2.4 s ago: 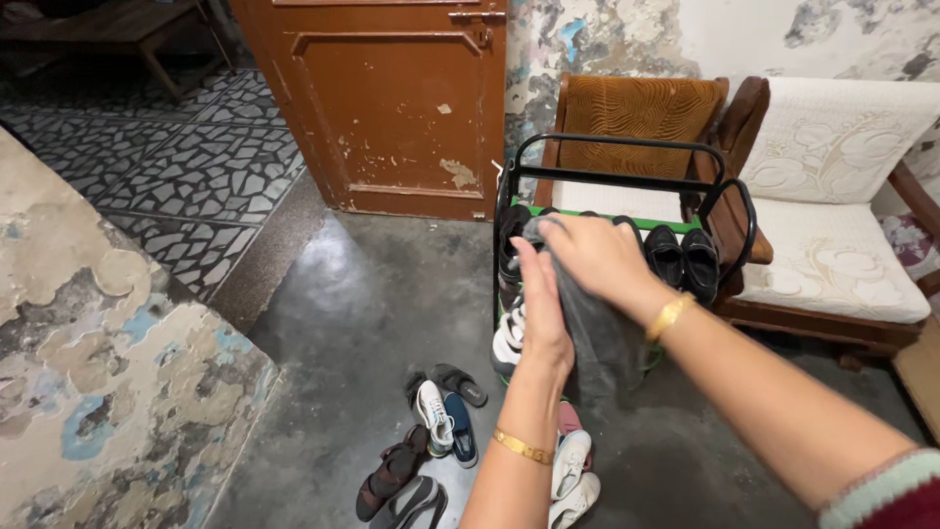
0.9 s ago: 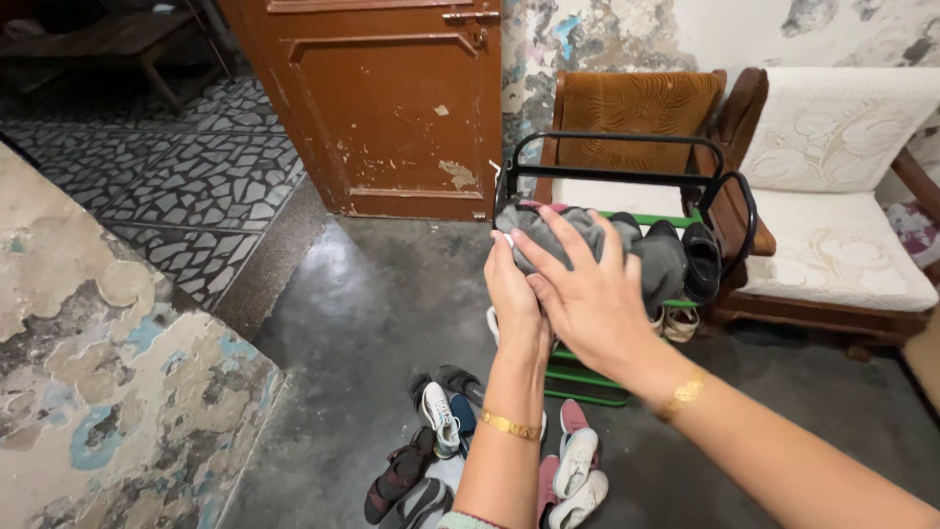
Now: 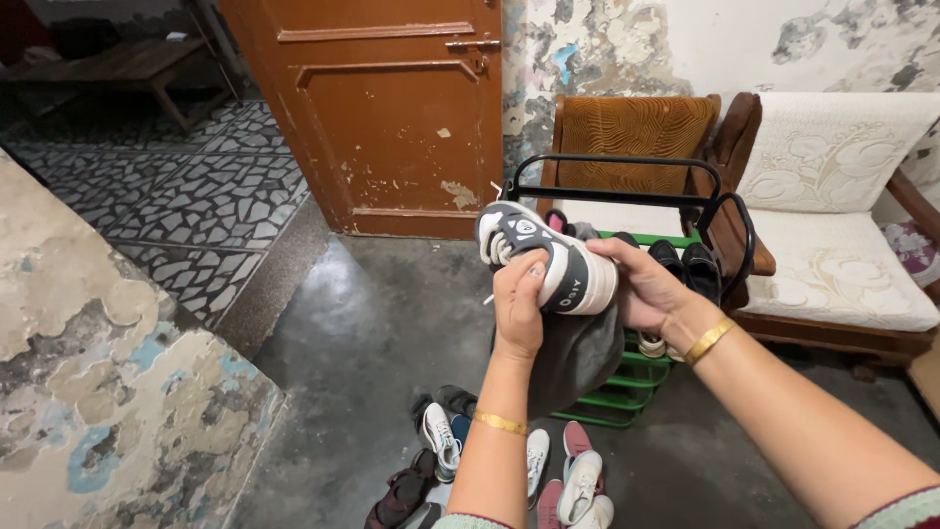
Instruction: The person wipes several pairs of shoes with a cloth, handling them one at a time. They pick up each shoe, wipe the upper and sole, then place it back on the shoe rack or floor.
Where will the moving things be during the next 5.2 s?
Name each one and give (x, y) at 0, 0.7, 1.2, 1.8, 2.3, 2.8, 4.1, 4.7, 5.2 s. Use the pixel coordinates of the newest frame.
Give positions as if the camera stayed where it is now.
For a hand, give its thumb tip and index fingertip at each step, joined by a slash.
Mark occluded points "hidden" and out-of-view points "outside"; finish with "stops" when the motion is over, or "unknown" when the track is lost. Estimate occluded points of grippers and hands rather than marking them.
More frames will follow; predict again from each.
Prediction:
gray and white sneaker: (540, 257) (551, 251) (531, 269) (515, 255) (545, 260) (529, 247) (568, 293) (569, 269) (514, 257)
gray cloth: (580, 345) (604, 320) (585, 310) (570, 324) (597, 297) (596, 347) (593, 287) (620, 264) (620, 368)
left hand: (537, 265)/(555, 258) (544, 257)/(550, 252) (519, 265)/(528, 272) (506, 256)/(516, 271) (532, 257)/(543, 255) (523, 248)/(533, 255) (486, 260)/(550, 274) (494, 250)/(527, 283) (474, 246)/(502, 246)
right hand: (594, 243)/(563, 253) (605, 245)/(578, 229) (559, 310)/(556, 282) (540, 304)/(545, 273) (548, 236)/(544, 217) (550, 251)/(549, 238) (553, 282)/(551, 269) (590, 192)/(589, 179) (563, 292)/(549, 283)

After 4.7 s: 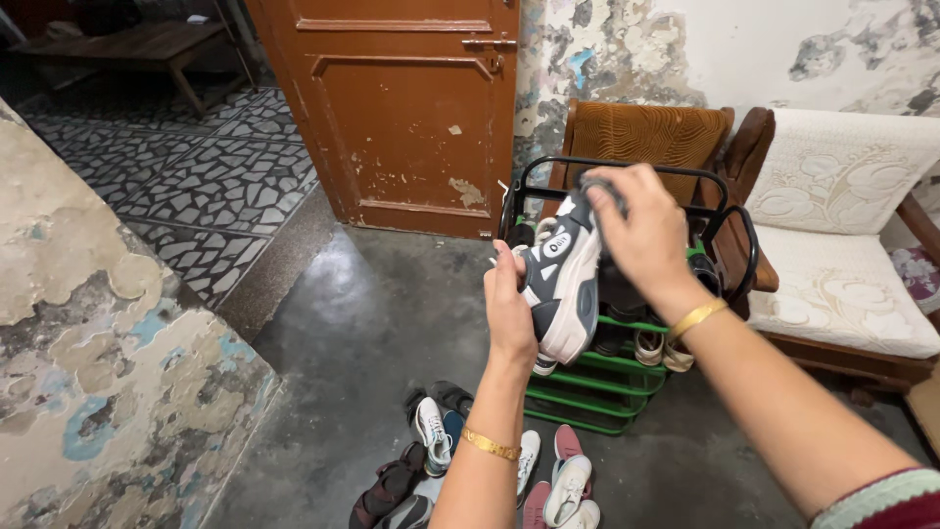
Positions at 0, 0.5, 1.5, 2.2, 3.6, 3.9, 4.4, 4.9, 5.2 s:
gray and white sneaker: (567, 267) (513, 252) (480, 268) (493, 263) (488, 293) (473, 289) (510, 268) (544, 236) (552, 238)
gray cloth: (617, 264) (610, 366) (566, 319) (551, 333) (558, 327) (562, 347) (574, 281) (583, 300) (584, 310)
left hand: (494, 244)/(524, 278) (475, 239)/(502, 241) (431, 250)/(452, 240) (449, 237)/(511, 222) (532, 253)/(552, 251) (505, 252)/(526, 239) (463, 249)/(488, 237) (521, 231)/(539, 234) (545, 235)/(549, 222)
right hand: (592, 192)/(591, 179) (559, 288)/(546, 280) (549, 255)/(545, 201) (515, 285)/(506, 235) (525, 242)/(523, 236) (508, 232)/(525, 240) (597, 170)/(576, 177) (574, 230)/(584, 172) (602, 205)/(593, 179)

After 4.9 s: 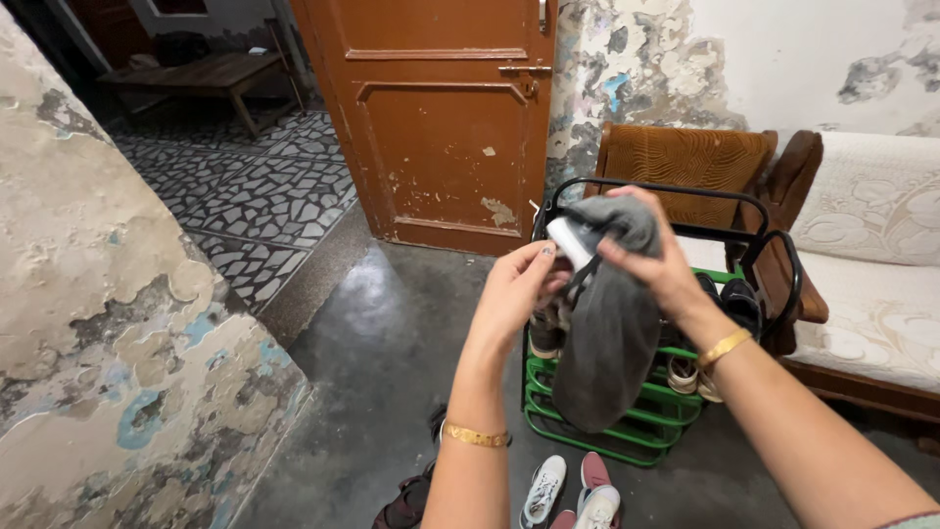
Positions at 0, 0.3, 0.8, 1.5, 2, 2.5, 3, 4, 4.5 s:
gray and white sneaker: (573, 253) (580, 254) (604, 267) (615, 271) (603, 309) (636, 317) (618, 281) (633, 252) (629, 251)
gray cloth: (609, 316) (611, 327) (629, 334) (629, 354) (674, 360) (770, 285) (659, 247) (691, 301) (667, 307)
left hand: (550, 247)/(568, 251) (573, 251)/(578, 239) (559, 267)/(555, 236) (594, 290)/(590, 260) (623, 382)/(589, 347) (591, 278)/(636, 298) (582, 266)/(642, 243) (571, 259)/(610, 244) (554, 244)/(614, 229)
right hand: (602, 247)/(613, 192) (631, 225)/(624, 199) (667, 222)/(638, 241) (664, 234)/(634, 252) (620, 264)/(594, 245) (789, 171)/(743, 174) (644, 254)/(645, 212) (695, 195)/(693, 177) (690, 201)/(687, 178)

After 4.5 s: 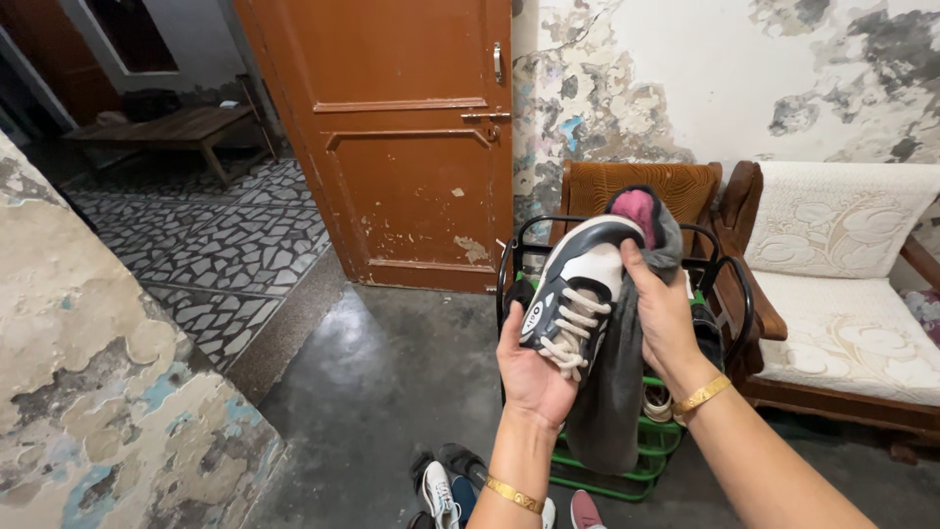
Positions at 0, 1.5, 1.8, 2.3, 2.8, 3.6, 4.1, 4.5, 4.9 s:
gray and white sneaker: (579, 294) (502, 322) (505, 319) (491, 339) (515, 320) (508, 335) (498, 324) stops
gray cloth: (620, 345) (531, 345) (570, 340) (479, 314) (620, 367) (562, 334) (612, 330) (553, 314) (570, 349)
left hand: (509, 290)/(561, 275) (578, 348)/(572, 309) (568, 349)/(562, 358) (565, 344)/(557, 306) (565, 352)/(573, 352) (571, 357)/(559, 313) (554, 342)/(551, 321) (559, 335)/(552, 313) (548, 345)/(549, 342)
right hand: (629, 244)/(626, 222) (522, 349)/(496, 309) (571, 239)/(569, 223) (471, 325)/(465, 300) (567, 231)/(558, 247) (480, 284)/(486, 259) (543, 190)/(551, 206) (498, 254)/(520, 232) (500, 255)/(496, 227)

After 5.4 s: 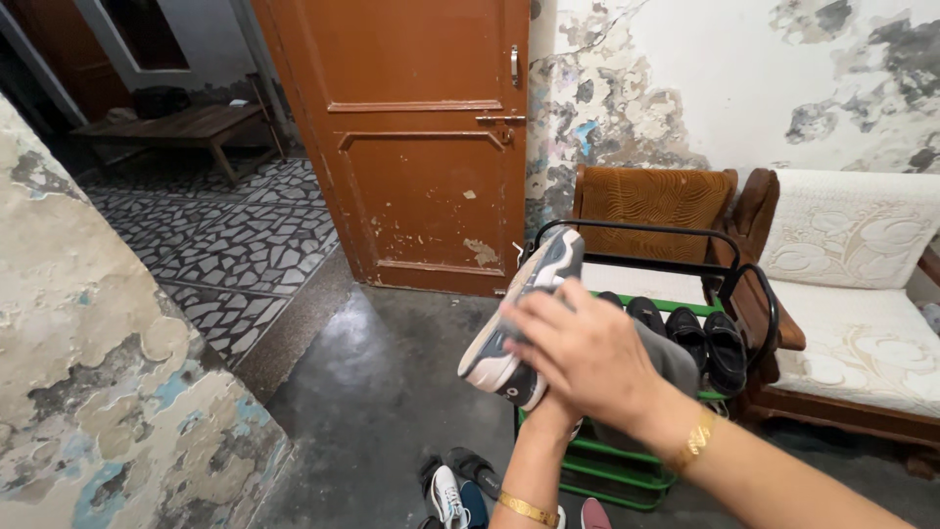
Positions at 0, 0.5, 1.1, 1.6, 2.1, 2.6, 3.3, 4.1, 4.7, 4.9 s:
gray and white sneaker: (523, 312) (537, 327) (532, 328) (553, 298) (554, 281) (541, 308) (563, 291) (545, 292) (546, 295) (517, 305)
gray cloth: (658, 367) (634, 345) (636, 387) (639, 339) (598, 405) (632, 361) (613, 362) (608, 351) (626, 380) (614, 388)
left hand: (603, 345)/(592, 308) (593, 347)/(584, 312) (599, 332)/(598, 306) (522, 303)/(575, 284) (480, 308)/(562, 282) (492, 310)/(559, 269) (469, 310)/(553, 270) (472, 309)/(537, 280) (489, 308)/(544, 287) (519, 306)/(547, 294)
right hand: (511, 352)/(505, 311) (554, 258)/(556, 241) (563, 284)/(538, 261) (613, 203)/(612, 176) (541, 323)/(533, 305) (534, 268)/(536, 253) (629, 224)/(630, 203) (584, 240)/(588, 210) (602, 256)/(601, 231) (579, 280)/(569, 263)

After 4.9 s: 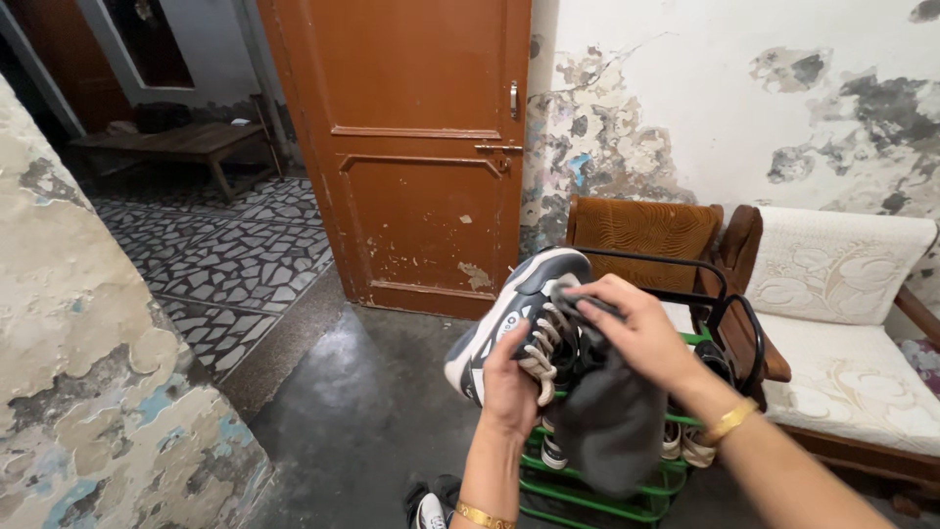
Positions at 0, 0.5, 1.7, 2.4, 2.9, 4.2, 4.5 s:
gray and white sneaker: (517, 323) (506, 329) (515, 331) (571, 311) (573, 317) (513, 305) (500, 297)
gray cloth: (609, 404) (588, 415) (608, 359) (618, 412) (628, 426) (635, 378) (577, 407)
left hand: (519, 324)/(545, 314) (558, 359)/(561, 351) (562, 359)/(560, 325) (528, 326)/(554, 316) (597, 372)/(587, 352) (469, 310)/(500, 286) (471, 315)/(504, 288)
right hand: (578, 300)/(568, 283) (544, 327)/(537, 295) (576, 269)/(570, 256) (616, 265)/(588, 253) (608, 269)/(602, 253) (602, 221)/(601, 189) (508, 303)/(507, 239)

